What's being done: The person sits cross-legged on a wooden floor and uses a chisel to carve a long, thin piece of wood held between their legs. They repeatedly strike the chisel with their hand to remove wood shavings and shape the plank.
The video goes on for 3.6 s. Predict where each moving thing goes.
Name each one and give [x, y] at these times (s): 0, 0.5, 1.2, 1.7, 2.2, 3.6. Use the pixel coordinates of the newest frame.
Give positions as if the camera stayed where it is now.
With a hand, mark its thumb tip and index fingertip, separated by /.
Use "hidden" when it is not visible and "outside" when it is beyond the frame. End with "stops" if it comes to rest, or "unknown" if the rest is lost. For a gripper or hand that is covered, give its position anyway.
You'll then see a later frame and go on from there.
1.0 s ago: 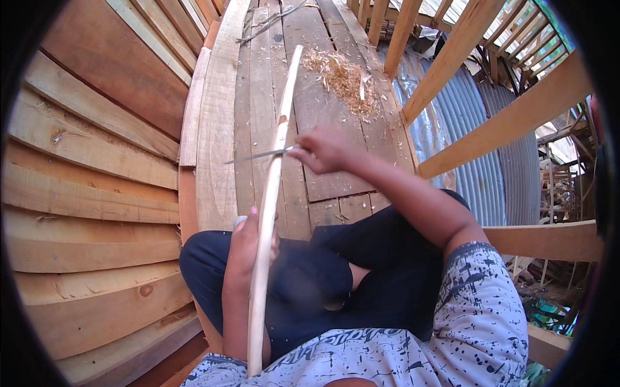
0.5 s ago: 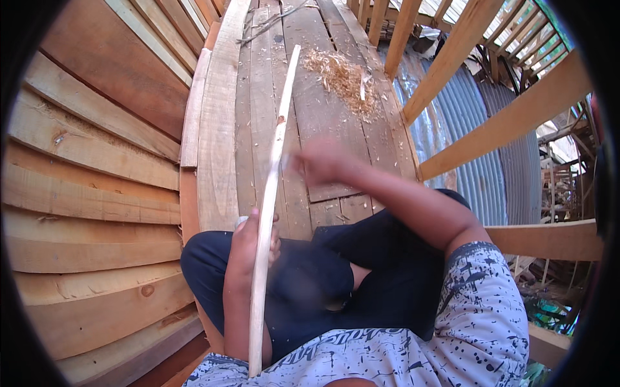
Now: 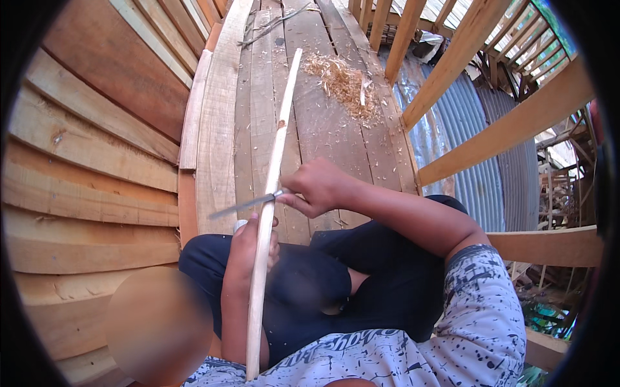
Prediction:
long thin pale wooden plank: [268, 201] [244, 193] [263, 182] [258, 195] [257, 196] [286, 211]
metal carving knife: [258, 201] [254, 196] [279, 142] [270, 157] [343, 130] [312, 145]
left hand: [253, 212]/[276, 224] [243, 213]/[254, 219] [250, 207]/[266, 219] [242, 212]/[265, 224] [240, 212]/[263, 224] [277, 225]/[287, 237]
right hand: [292, 165]/[309, 163] [273, 198]/[286, 193] [286, 147]/[305, 151] [283, 152]/[301, 156] [358, 131]/[362, 130] [293, 162]/[301, 161]

